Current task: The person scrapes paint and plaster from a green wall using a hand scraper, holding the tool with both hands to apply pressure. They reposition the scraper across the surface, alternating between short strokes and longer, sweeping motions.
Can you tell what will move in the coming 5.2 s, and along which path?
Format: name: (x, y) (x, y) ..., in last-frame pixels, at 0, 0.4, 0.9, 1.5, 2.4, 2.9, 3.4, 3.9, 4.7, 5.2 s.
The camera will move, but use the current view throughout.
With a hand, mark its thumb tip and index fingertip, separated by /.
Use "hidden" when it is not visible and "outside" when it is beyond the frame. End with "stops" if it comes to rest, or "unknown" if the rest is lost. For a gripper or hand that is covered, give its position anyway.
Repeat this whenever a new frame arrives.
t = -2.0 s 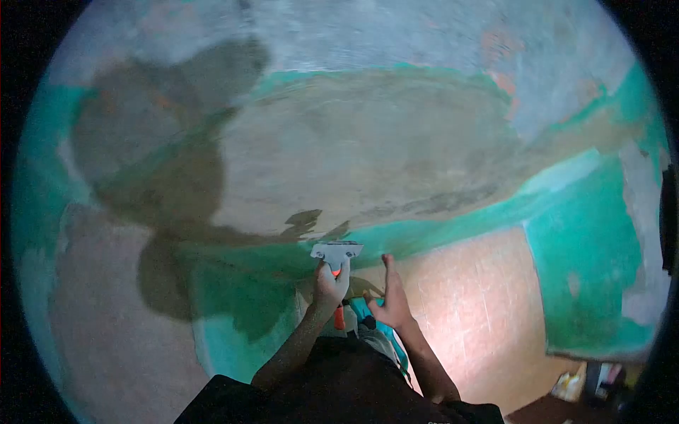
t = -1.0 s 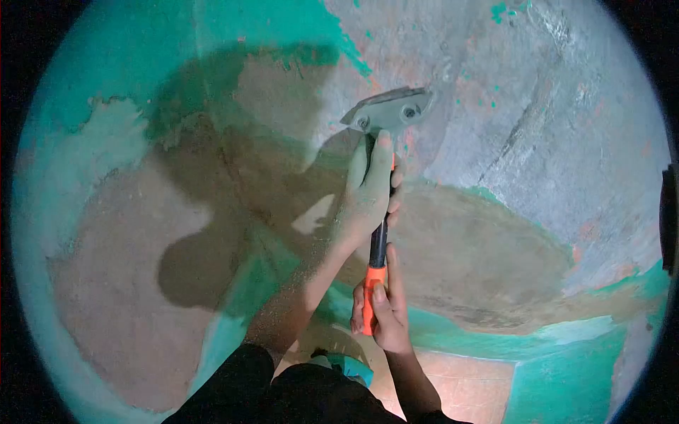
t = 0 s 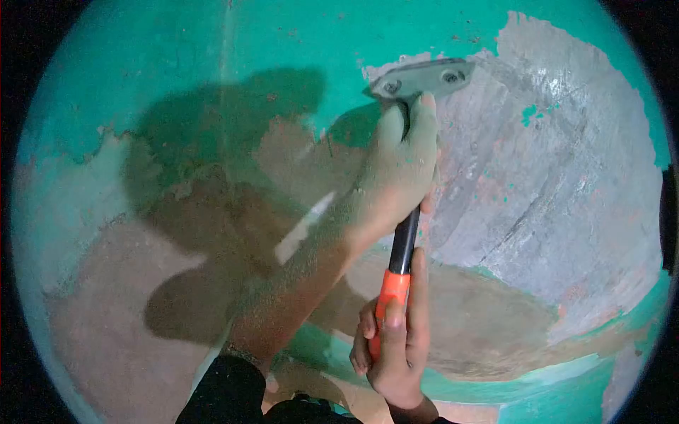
orange and black hand scraper: (406, 231) (393, 221) (408, 210) (429, 187) (453, 189) (466, 192) (471, 220) (476, 225) (522, 187) (531, 180)
left hand: (430, 99)/(436, 135) (419, 85)/(429, 123) (427, 71)/(435, 111) (435, 59)/(441, 99) (474, 62)/(476, 102) (478, 61)/(487, 100) (491, 76)/(494, 118) (506, 86)/(503, 117) (539, 76)/(537, 102) (529, 58)/(536, 96)
right hand: (398, 308)/(416, 258) (372, 314)/(409, 257) (390, 313)/(424, 251) (427, 308)/(442, 233) (433, 319)/(459, 242) (440, 333)/(470, 249) (455, 339)/(475, 258) (461, 341)/(483, 263) (523, 315)/(525, 239) (532, 319)/(535, 241)

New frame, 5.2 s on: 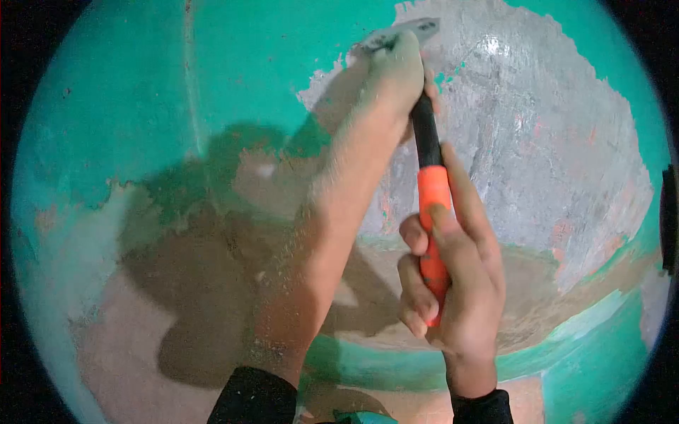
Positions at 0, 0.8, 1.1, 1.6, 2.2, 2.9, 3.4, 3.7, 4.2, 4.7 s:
orange and black hand scraper: (424, 127) (430, 122) (432, 110) (437, 121) (439, 101) (441, 78) (448, 86) (456, 80) (463, 100) (468, 103)
left hand: (406, 38)/(424, 65) (424, 41)/(428, 59) (423, 32)/(429, 54) (430, 27)/(441, 51) (433, 19)/(443, 44) (425, 12)/(436, 30) (437, 3)/(449, 27) outside/(450, 23) (442, 16)/(457, 39) (449, 12)/(465, 37)
right hand: (447, 224)/(445, 171) (450, 220)/(450, 157) (454, 210)/(452, 148) (463, 219)/(453, 153) (465, 196)/(458, 138) (484, 166)/(468, 110) (482, 182)/(471, 129) (490, 176)/(477, 123) (493, 186)/(480, 130) (494, 178)/(486, 132)

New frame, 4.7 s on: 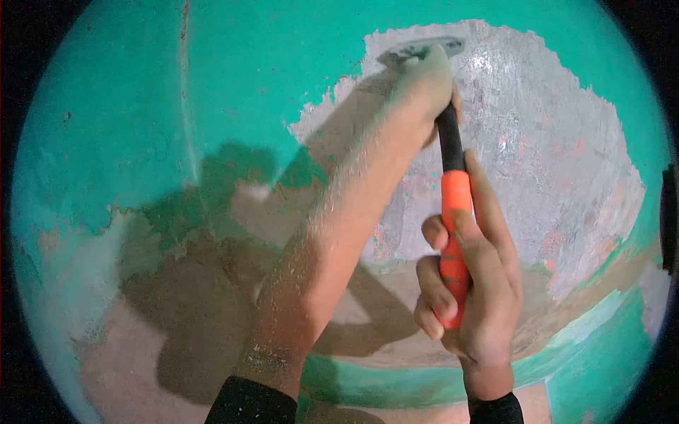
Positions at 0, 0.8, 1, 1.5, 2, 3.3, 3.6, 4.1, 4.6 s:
orange and black hand scraper: (449, 136) (390, 195) (387, 194) (388, 175) (390, 166) (388, 176) (391, 179) (392, 166) (391, 154)
left hand: (431, 42)/(447, 67) (383, 88)/(399, 119) (385, 88)/(398, 116) (371, 71)/(387, 96) (371, 69)/(390, 101) (389, 87)/(399, 110) (387, 86)/(398, 109) (386, 73)/(394, 92) (386, 63)/(392, 79)
right hand: (469, 211)/(465, 163) (394, 289)/(405, 239) (379, 300)/(403, 253) (385, 297)/(402, 244) (390, 293)/(417, 235) (377, 287)/(414, 219) (385, 282)/(423, 214) (387, 292)/(426, 220) (385, 290)/(419, 214)

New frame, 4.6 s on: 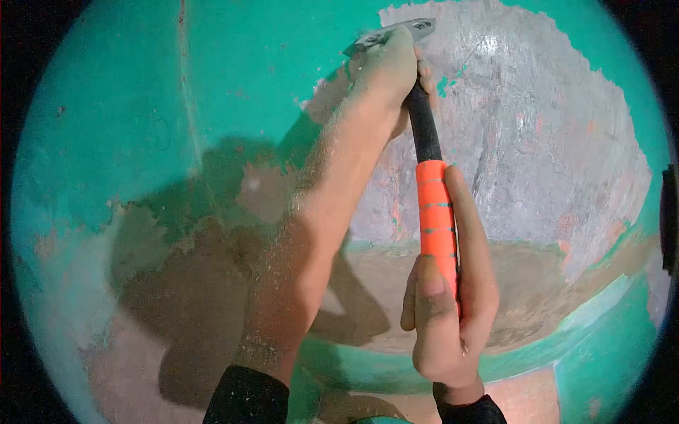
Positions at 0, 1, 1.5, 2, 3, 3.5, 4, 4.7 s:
orange and black hand scraper: (423, 125) (423, 128) (430, 123) (426, 93) (444, 130) (451, 101) (418, 100) (415, 125)
left hand: (406, 35)/(414, 52) (417, 39)/(423, 54) (413, 27)/(426, 50) (409, 34)/(421, 53) (422, 33)/(425, 53) (418, 14)/(425, 35) (418, 17)/(419, 39) (414, 30)/(418, 51)
right hand: (435, 271)/(458, 188) (433, 267)/(454, 190) (447, 261)/(464, 178) (457, 240)/(469, 161) (471, 256)/(482, 181) (503, 236)/(486, 169) (414, 244)/(459, 150) (419, 253)/(446, 172)

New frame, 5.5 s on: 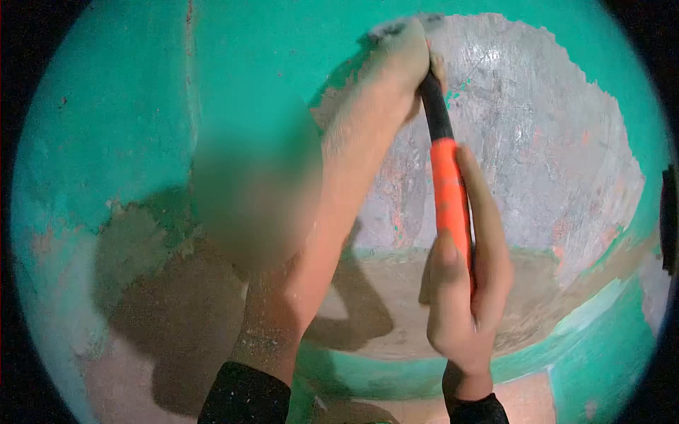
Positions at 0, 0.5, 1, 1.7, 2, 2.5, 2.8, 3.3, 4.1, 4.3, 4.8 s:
orange and black hand scraper: (435, 108) (441, 99) (444, 114) (425, 166) (428, 145) (418, 147) (418, 128) (425, 123) (429, 127) (424, 113) (429, 100)
left hand: (414, 27)/(427, 47) (423, 31)/(430, 50) (430, 38)/(433, 51) (413, 67)/(422, 92) (411, 51)/(423, 75) (404, 43)/(415, 65) (409, 42)/(420, 68) (412, 35)/(421, 57) (413, 48)/(426, 80) (407, 48)/(418, 76) (410, 19)/(419, 37)
right hand: (453, 241)/(474, 167) (461, 233)/(479, 157) (462, 233)/(474, 159) (434, 278)/(456, 214) (441, 277)/(458, 206) (428, 274)/(444, 206) (437, 261)/(446, 191) (440, 252)/(456, 177) (448, 253)/(464, 176) (443, 245)/(454, 169) (450, 233)/(461, 157)

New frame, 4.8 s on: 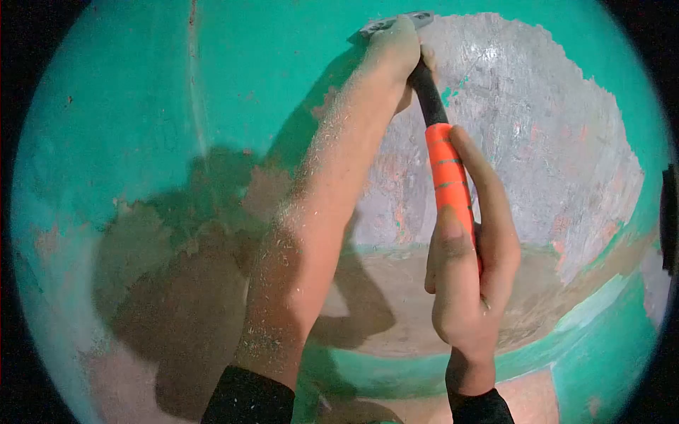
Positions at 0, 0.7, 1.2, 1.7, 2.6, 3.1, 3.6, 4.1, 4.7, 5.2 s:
orange and black hand scraper: (429, 98) (411, 176) (418, 168) (420, 137) (425, 131) (420, 119) (424, 115) (430, 124) (404, 188) (405, 171)
left hand: (409, 20)/(418, 38) (380, 65)/(410, 93) (382, 61)/(411, 87) (385, 43)/(402, 61) (383, 37)/(409, 56) (378, 30)/(405, 48) (377, 31)/(406, 48) (376, 31)/(411, 50) (377, 78)/(408, 108) (365, 68)/(400, 95)
right hand: (451, 221)/(460, 150) (415, 273)/(430, 231) (426, 276)/(440, 221) (432, 259)/(438, 197) (442, 264)/(445, 195) (441, 251)/(441, 180) (439, 234)/(445, 164) (444, 239)/(448, 164) (405, 285)/(418, 237) (408, 282)/(425, 229)

